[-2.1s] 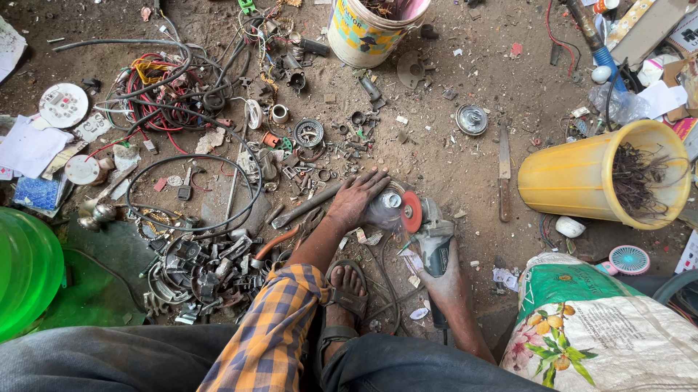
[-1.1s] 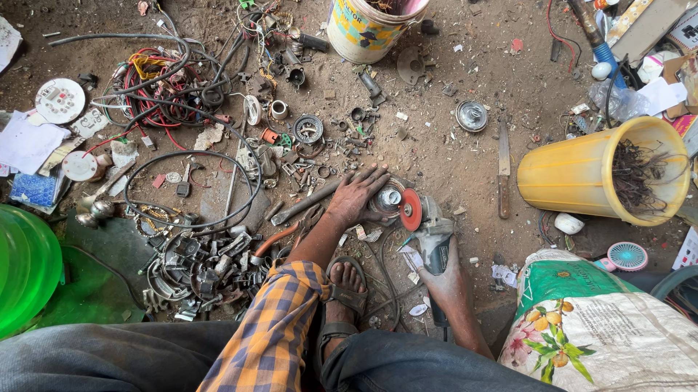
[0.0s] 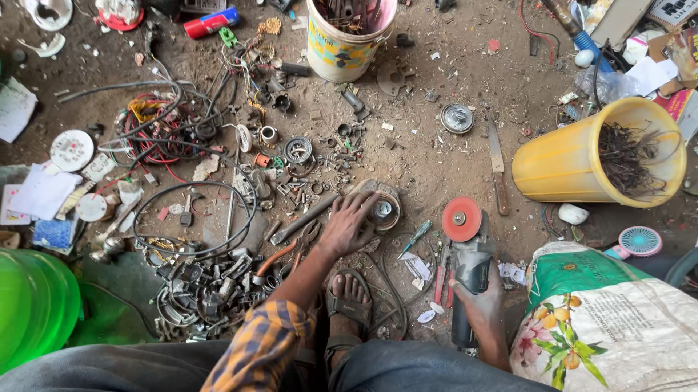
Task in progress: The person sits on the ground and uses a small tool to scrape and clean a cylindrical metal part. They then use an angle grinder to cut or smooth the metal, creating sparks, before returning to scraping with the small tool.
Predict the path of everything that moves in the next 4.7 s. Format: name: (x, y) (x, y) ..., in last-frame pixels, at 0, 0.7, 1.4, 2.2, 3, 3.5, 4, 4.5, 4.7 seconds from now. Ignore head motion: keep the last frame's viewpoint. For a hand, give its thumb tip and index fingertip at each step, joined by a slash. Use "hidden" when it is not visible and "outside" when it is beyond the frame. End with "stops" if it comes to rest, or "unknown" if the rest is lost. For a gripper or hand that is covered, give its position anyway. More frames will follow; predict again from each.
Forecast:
angle grinder with red disc: (468, 264) (463, 269) (426, 259) (426, 255) stops
left hand: (374, 232)/(378, 191) (384, 220)/(391, 202) (378, 217)/(389, 207) stops
right hand: (451, 282)/(474, 260) (447, 288)/(469, 263) (414, 287)/(445, 250) (412, 285)/(448, 248) (413, 283)/(450, 244) stops

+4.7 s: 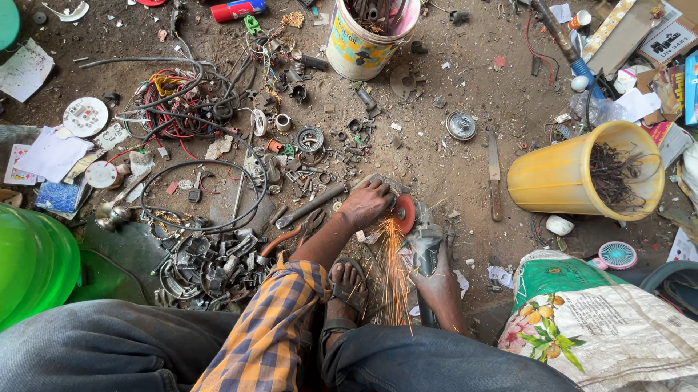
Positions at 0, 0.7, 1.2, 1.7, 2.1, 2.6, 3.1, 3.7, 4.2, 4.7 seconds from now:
angle grinder with red disc: (424, 246) (422, 249) (422, 247) (423, 246) (422, 248) (434, 259) (447, 261) stops
left hand: (383, 208)/(388, 199) (385, 207)/(389, 197) (379, 209)/(390, 195) (382, 209)/(389, 197) (380, 207)/(389, 198) (378, 205)/(389, 194) (378, 207)/(387, 187) (361, 199)/(348, 201) (363, 197)/(356, 201) (379, 205)/(366, 181)
right hand: (408, 271)/(448, 238) (411, 275)/(447, 241) (410, 275)/(445, 241) (412, 273)/(447, 238) (411, 274)/(446, 240) (420, 282)/(441, 259) (433, 283)/(448, 266) stops

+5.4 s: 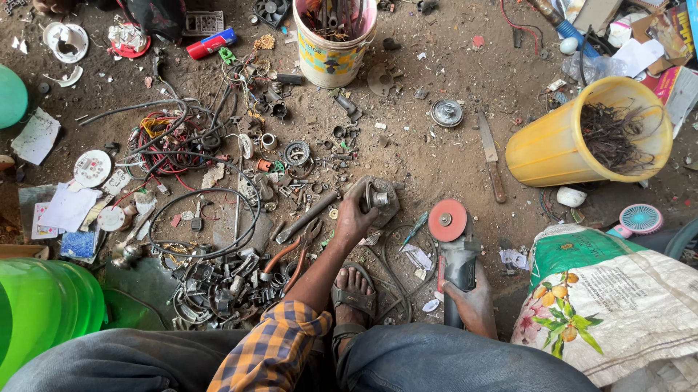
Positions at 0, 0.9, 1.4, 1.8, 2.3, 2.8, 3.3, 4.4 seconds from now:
angle grinder with red disc: (457, 259) (463, 252) (465, 241) (468, 232) (470, 222) (502, 229) (496, 228) (504, 277)
left hand: (375, 212)/(364, 181) (361, 220)/(344, 184) (347, 220)/(333, 188) (354, 232)/(347, 205) (374, 250)/(372, 231) (401, 274)/(400, 265) (398, 264)/(395, 261) (367, 240)/(365, 244)

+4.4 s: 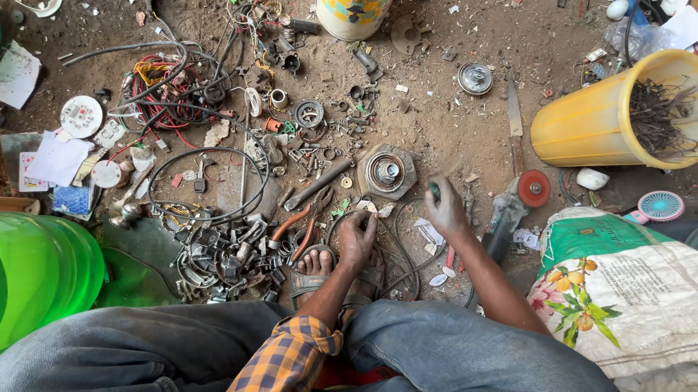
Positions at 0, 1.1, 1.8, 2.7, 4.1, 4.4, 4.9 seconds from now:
round metal part with cylindrical hub: (386, 171) (395, 249) (388, 285) (382, 292) (387, 295) stops
small teal-handled screwdriver: (434, 192) (439, 346) outside (430, 358) (471, 389) (464, 376) (457, 368)
left hand: (375, 214)/(373, 218) (357, 219)/(411, 206) (354, 251)/(410, 238) (351, 270)/(383, 247) (353, 253)/(410, 252) (364, 251)/(413, 260) (363, 251)/(412, 254)
right hand: (424, 193)/(426, 184) (421, 271)/(411, 239) (456, 310)/(438, 277) (417, 301)/(400, 263) (453, 299)/(439, 277) (450, 298)/(434, 277) (445, 291)/(434, 272)

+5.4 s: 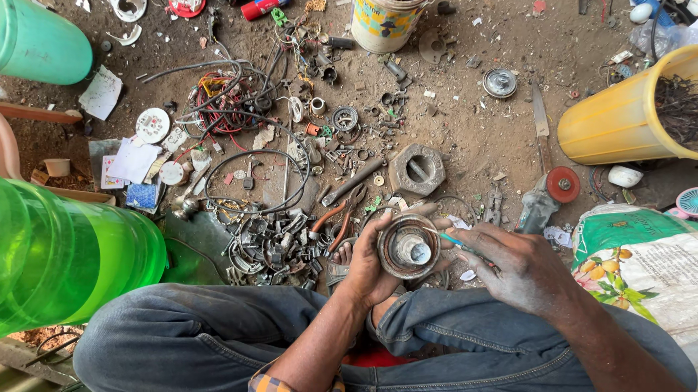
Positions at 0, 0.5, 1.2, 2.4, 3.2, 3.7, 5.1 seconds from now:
round metal part with cylindrical hub: (410, 247) (396, 239) (399, 240) (389, 242) (389, 243) (398, 247) (390, 243)
small teal-handled screwdriver: (449, 238) (438, 257) (436, 258) (423, 260) (424, 259) (421, 260) (410, 272)
left hand: (385, 213)/(432, 207) (369, 208)/(412, 199) (386, 215)/(412, 202) (373, 215)/(399, 207) (366, 210)/(398, 211) (391, 234)/(403, 217) (361, 219)/(397, 214)
right hand: (464, 259)/(452, 234) (469, 277)/(450, 257) (462, 278)/(446, 257) (447, 274)/(432, 258) (437, 273)/(428, 257) (434, 273)/(424, 255) (426, 293)/(414, 267)

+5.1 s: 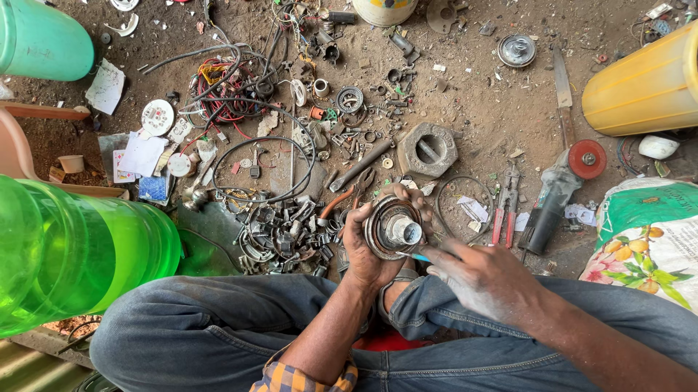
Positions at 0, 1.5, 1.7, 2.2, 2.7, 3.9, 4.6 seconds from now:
round metal part with cylindrical hub: (396, 229) (412, 227) (412, 231) (416, 245) (416, 235) (409, 233) (411, 232)
small teal-handled screwdriver: (419, 257) (450, 215) (451, 220) (456, 233) (452, 225) (439, 237) (438, 231)
left hand: (365, 205)/(402, 198) (385, 202)/(427, 182) (380, 194)/(434, 192) (395, 202)/(443, 214) (391, 200)/(437, 198) (395, 227)/(415, 197) (397, 236)/(420, 195)
right hand: (435, 278)/(423, 252) (466, 234)/(459, 211) (464, 238)/(463, 217) (469, 244)/(474, 239) (466, 242)/(464, 222) (432, 243)/(438, 233) (438, 237)/(437, 231)

